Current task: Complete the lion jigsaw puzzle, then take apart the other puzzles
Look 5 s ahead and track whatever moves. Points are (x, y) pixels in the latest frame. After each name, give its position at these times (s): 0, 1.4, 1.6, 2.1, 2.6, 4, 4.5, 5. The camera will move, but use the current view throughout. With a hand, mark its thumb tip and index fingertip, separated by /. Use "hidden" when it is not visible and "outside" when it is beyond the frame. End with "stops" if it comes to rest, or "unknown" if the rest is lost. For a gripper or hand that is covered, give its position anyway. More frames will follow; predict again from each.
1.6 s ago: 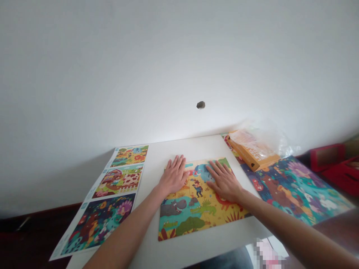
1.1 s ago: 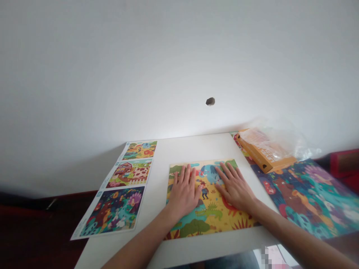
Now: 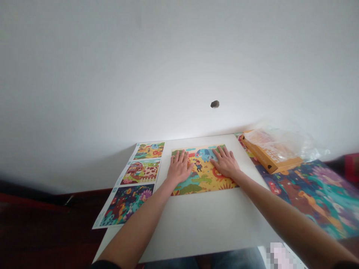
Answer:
clear plastic bag: (273, 142) (269, 139) (260, 136) (278, 124) (228, 139) (174, 140) (136, 152) (139, 156)
left hand: (192, 163)/(188, 152) (206, 164)/(202, 153) (207, 165)/(202, 154) (208, 166)/(202, 155) (202, 166)/(202, 154) (167, 155)/(173, 154) (150, 162)/(137, 158) (149, 163)/(117, 166)
right hand: (212, 160)/(214, 149) (270, 148)/(269, 148) (260, 150)/(254, 146) (296, 129)/(291, 124) (242, 146)/(240, 145) (225, 155)/(227, 146) (226, 153)/(227, 146) (224, 151)/(228, 144)

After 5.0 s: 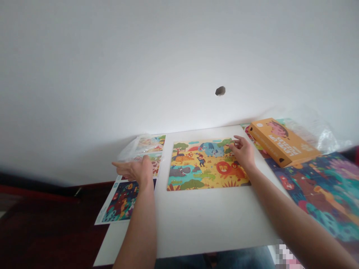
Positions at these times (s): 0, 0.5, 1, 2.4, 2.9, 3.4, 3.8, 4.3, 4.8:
bunch of loose puzzle pieces: hidden hidden (230, 144) (194, 156) stops
left hand: (149, 158)/(116, 161) (213, 176)/(219, 161) (216, 175)/(217, 162) (196, 153)/(192, 154) (194, 151)/(193, 152) (196, 153)/(194, 150) (196, 152)/(193, 148) (198, 155)/(193, 146) (198, 155)/(196, 148)
right hand: (230, 144)/(233, 136) (228, 145)/(230, 140) (225, 146)/(230, 139) (210, 151)/(214, 147) (204, 147)/(208, 153) (220, 144)/(227, 135) (228, 135)/(230, 130) (210, 145)/(210, 138) (211, 146)/(214, 134)

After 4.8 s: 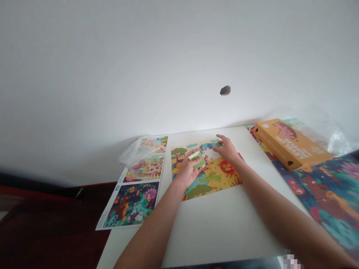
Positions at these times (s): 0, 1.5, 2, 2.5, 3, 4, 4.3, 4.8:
bunch of loose puzzle pieces: (197, 159) (204, 167) (203, 167) (204, 165) (204, 167) (202, 163) (193, 160) (189, 159)
left hand: (203, 157)/(200, 150) (202, 159)/(204, 153) (206, 163)/(207, 154) (199, 154)/(207, 154) (205, 167)/(208, 157) (199, 165)/(207, 155) (195, 158)/(195, 151) (192, 156)/(188, 148)
right hand: (215, 148)/(218, 135) (214, 151)/(215, 152) (215, 154)/(217, 148) (204, 149)/(207, 154) (205, 156)/(209, 147) (204, 151)/(205, 152) (205, 156)/(207, 153) (209, 164)/(208, 157)

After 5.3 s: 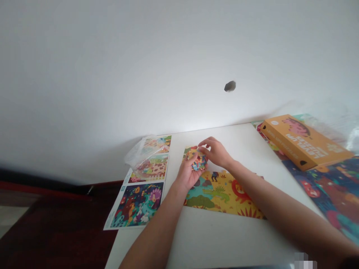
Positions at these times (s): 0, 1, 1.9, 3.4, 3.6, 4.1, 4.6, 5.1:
bunch of loose puzzle pieces: (199, 161) (185, 157) (183, 156) (179, 158) (180, 157) (183, 156) (171, 157) (168, 156)
left hand: (198, 153)/(198, 150) (187, 152)/(178, 146) (187, 152)/(179, 147) (182, 154)/(175, 150) (184, 154)/(177, 151) (186, 152)/(180, 147) (174, 152)/(166, 151) (172, 152)/(164, 150)
right hand: (201, 149)/(199, 147) (205, 143)/(204, 140) (197, 154)/(194, 145) (196, 165)/(201, 155) (196, 162)/(200, 162) (195, 152)/(194, 145) (185, 175)/(182, 158) (189, 160)/(187, 154)

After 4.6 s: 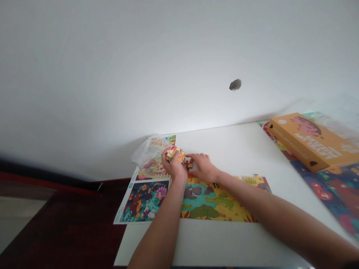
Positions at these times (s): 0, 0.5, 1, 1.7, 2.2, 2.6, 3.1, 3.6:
bunch of loose puzzle pieces: (176, 155) (173, 155) (174, 155) (179, 154) (176, 154) (181, 154) (186, 155) (196, 156)
left hand: (179, 151)/(171, 150) (177, 151)/(169, 149) (176, 151)/(169, 150) (185, 149)/(175, 144) (180, 151)/(171, 147) (185, 152)/(178, 148) (190, 149)/(183, 146) (190, 149)/(195, 147)
right hand: (189, 174)/(186, 157) (194, 159)/(191, 153) (196, 156)/(195, 150) (190, 168)/(190, 156) (188, 181)/(189, 164) (192, 163)/(201, 158) (205, 158)/(216, 150) (197, 144)/(199, 145)

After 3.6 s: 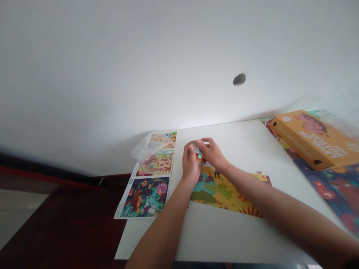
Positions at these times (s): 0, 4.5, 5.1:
clear plastic bag: (151, 149) (179, 139) (180, 139)
bunch of loose puzzle pieces: (197, 152) (176, 144) (177, 143)
left hand: (191, 146)/(196, 143) (181, 146)/(164, 141) (205, 162)/(208, 162)
right hand: (198, 141)/(200, 141) (203, 190)/(202, 166) (212, 193)/(208, 172)

